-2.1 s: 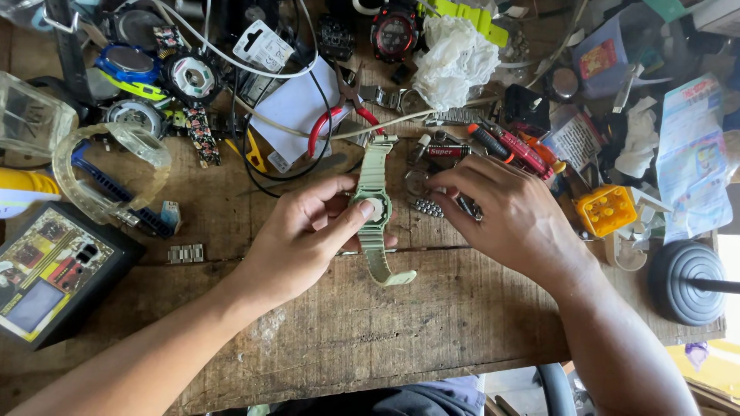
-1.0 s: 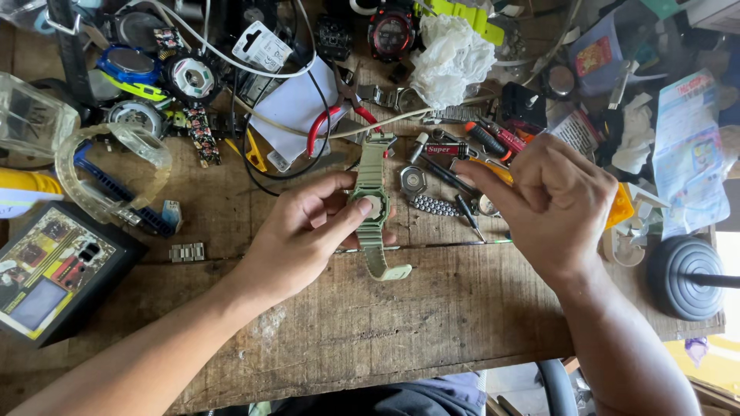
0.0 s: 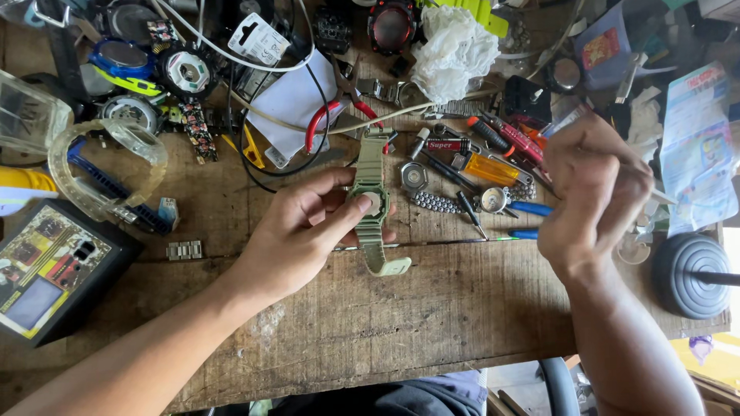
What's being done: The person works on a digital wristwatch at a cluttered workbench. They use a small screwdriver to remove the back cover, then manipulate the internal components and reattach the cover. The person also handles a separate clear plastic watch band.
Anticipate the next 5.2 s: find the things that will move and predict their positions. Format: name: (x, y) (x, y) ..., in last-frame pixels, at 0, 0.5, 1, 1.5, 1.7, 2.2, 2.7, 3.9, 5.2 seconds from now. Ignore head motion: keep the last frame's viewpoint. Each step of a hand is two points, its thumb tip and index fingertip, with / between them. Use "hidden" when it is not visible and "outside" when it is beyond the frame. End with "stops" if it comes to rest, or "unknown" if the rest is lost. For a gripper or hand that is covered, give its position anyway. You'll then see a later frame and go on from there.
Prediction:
black precision screwdriver: (451, 174) (451, 174) (451, 174) (451, 174) (451, 174) (451, 174) (451, 174) (475, 188) (392, 228)
left hand: (366, 209)/(383, 194) (366, 208)/(385, 192) (365, 209)/(381, 195) (363, 210)/(384, 192) (365, 209)/(385, 191) (365, 214)/(384, 194) (367, 211)/(384, 198) (380, 238)/(390, 198) (372, 231)/(383, 214)
right hand: (594, 151)/(565, 202) (479, 140)/(531, 187) (596, 128)/(553, 178) (496, 132)/(490, 113) (470, 156)/(462, 155) (456, 175)/(446, 165) (453, 189)/(453, 182) (468, 185)/(480, 173) (400, 241)/(420, 226)

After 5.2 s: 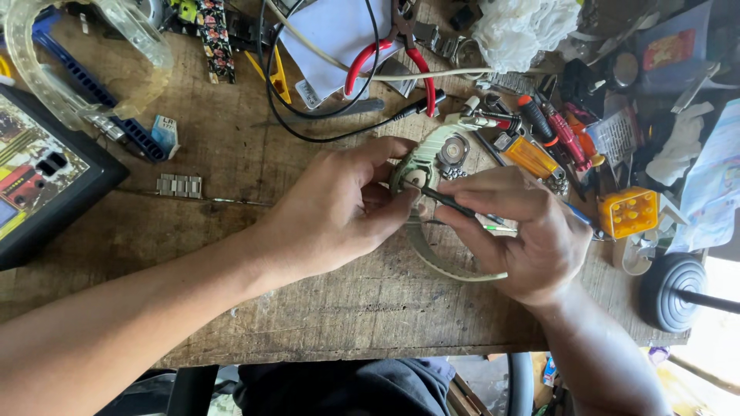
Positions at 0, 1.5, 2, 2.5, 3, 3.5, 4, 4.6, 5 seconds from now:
pale green digital wristwatch: (414, 178) (413, 181) (420, 182) (415, 165) (417, 165) (420, 160) (428, 169) stops
metal watch back cover: (453, 150) (453, 150) (453, 150) (455, 150) (452, 161) (449, 174) (423, 172) stops
black precision screwdriver: (446, 201) (428, 199) (467, 204) (478, 197) (491, 189) (504, 181) (478, 180) (474, 182) (473, 184)
left hand: (419, 200)/(432, 184) (407, 204)/(426, 141) (415, 206)/(432, 146) (417, 188)/(428, 163) (427, 182)/(439, 161) (411, 197)/(428, 148) (413, 187)/(454, 163) (422, 187)/(449, 174) (417, 193)/(446, 183)
right hand: (446, 217)/(478, 205) (418, 208)/(445, 214) (433, 196)/(454, 188) (461, 170)/(478, 141) (473, 148)/(479, 149) (486, 180)/(476, 168) (446, 189)/(456, 160) (443, 192)/(457, 167) (438, 194)/(454, 170)

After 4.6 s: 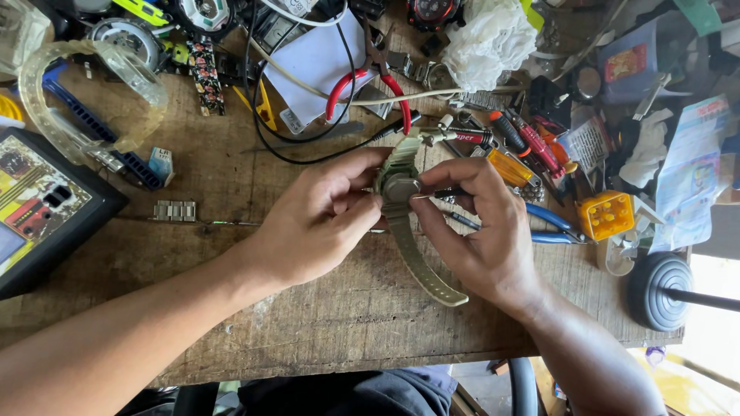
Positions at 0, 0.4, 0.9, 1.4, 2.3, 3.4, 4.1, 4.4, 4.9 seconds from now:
metal watch back cover: (400, 190) (399, 191) hidden hidden (396, 183) (390, 175) (400, 198) stops
black precision screwdriver: (445, 193) (444, 195) (450, 192) (451, 189) (465, 183) (455, 199) (452, 208) stops
left hand: (394, 200)/(419, 187) (390, 205)/(417, 194) (392, 210)/(414, 195) (399, 207)/(420, 189) (386, 205)/(410, 188) (383, 186)/(401, 179) (396, 213)/(412, 211) stops
right hand: (417, 204)/(428, 180) (413, 205)/(426, 182) (411, 203)/(427, 184) (419, 198)/(428, 184) (434, 195)/(436, 180) (433, 205)/(438, 197) (418, 182)/(425, 179) stops

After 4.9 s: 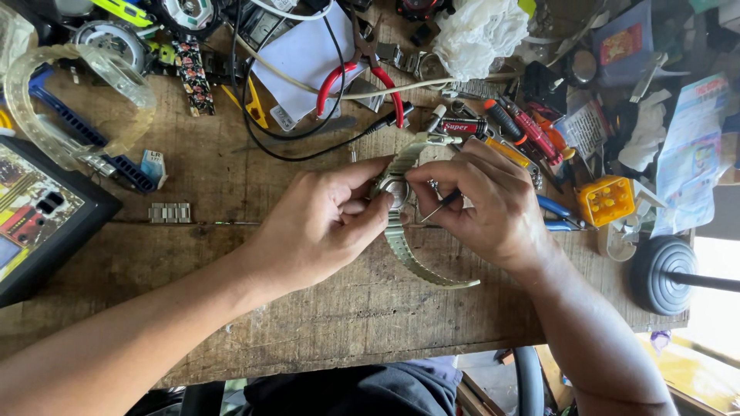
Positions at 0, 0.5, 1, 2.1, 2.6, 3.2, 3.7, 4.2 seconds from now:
black precision screwdriver: (447, 200) (452, 198) (464, 188) (466, 168) (430, 178) (430, 178) (428, 178) (424, 180)
left hand: (393, 206)/(409, 205) (394, 209)/(408, 210) (395, 215)/(412, 214) (393, 205)/(410, 188) (392, 190)/(395, 199) (391, 190)/(391, 200) (388, 198)/(397, 155) (391, 202)/(401, 151)
right hand: (412, 176)/(414, 171) (418, 177)/(417, 176) (421, 185)/(441, 183) (446, 181)/(450, 154) (435, 190)/(437, 181) (438, 189)/(438, 182) (428, 194)/(429, 176) (429, 198)/(441, 186)

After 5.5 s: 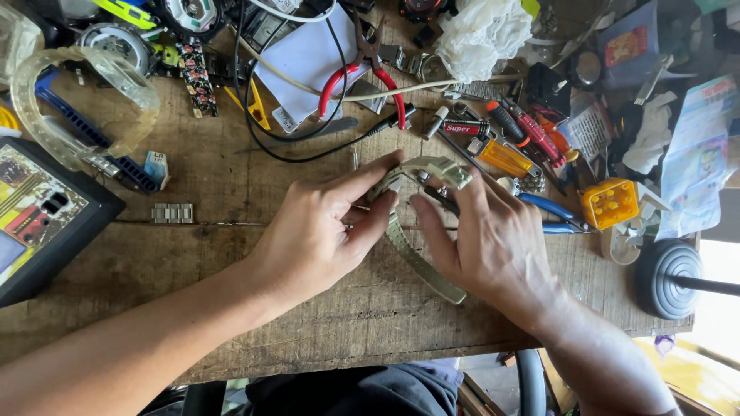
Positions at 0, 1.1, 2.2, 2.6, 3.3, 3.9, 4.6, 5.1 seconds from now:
pale green digital wristwatch: (393, 184) (385, 179) (382, 170) (383, 178) (386, 185) (386, 185) (389, 183) (393, 178)
metal watch back cover: (398, 186) hidden (383, 171) (385, 179) (387, 187) (388, 187) hidden hidden
black precision screwdriver: (439, 198) (462, 194) (451, 205) (453, 201) (447, 207) stops
left hand: (393, 206)/(404, 153) (391, 202)/(398, 181) (384, 182)/(389, 144) (388, 188)/(397, 176) (391, 200)/(397, 174) (395, 199)/(399, 175) (395, 199)/(406, 168) (398, 196)/(409, 184)
right hand: (424, 199)/(441, 190) (432, 189)/(444, 162) (429, 220)/(433, 199) (418, 199)/(419, 185) (409, 202)/(410, 192) (408, 201)/(412, 192) stops

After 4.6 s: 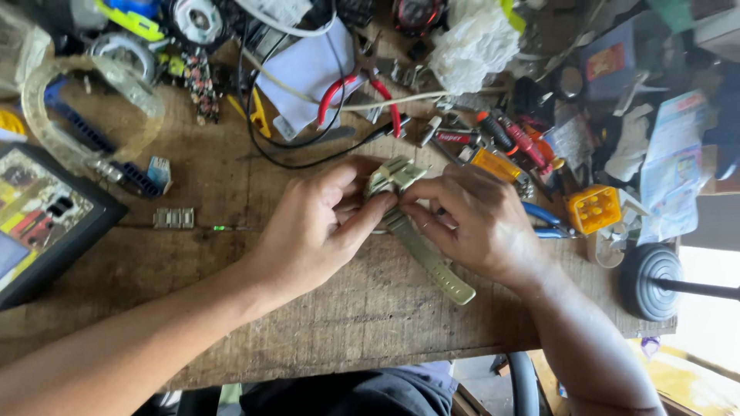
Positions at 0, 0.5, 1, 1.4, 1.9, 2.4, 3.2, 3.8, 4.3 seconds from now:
pale green digital wristwatch: (387, 188) (391, 184) (394, 185) (389, 185) (386, 185) (387, 187) (383, 180) stops
metal watch back cover: hidden hidden hidden (392, 186) (389, 185) (388, 183) (387, 180) stops
black precision screwdriver: (441, 211) (440, 210) (441, 207) (448, 204) (447, 205) (454, 194) (460, 185) (449, 214) (446, 218)
left hand: (393, 204)/(403, 174) (396, 201)/(406, 190) (397, 206)/(400, 205) (395, 197)/(390, 207) (392, 197)/(398, 191) (391, 203)/(404, 170) (391, 189)/(393, 190) (386, 187)/(369, 201) (389, 189)/(376, 199)
right hand: (406, 206)/(412, 195) (407, 203)/(413, 196) (412, 201)/(417, 197) (417, 206)/(418, 190) (414, 203)/(413, 195) (406, 201)/(423, 186) (424, 190)/(422, 184) (429, 217)/(431, 204) (425, 216)/(428, 201)

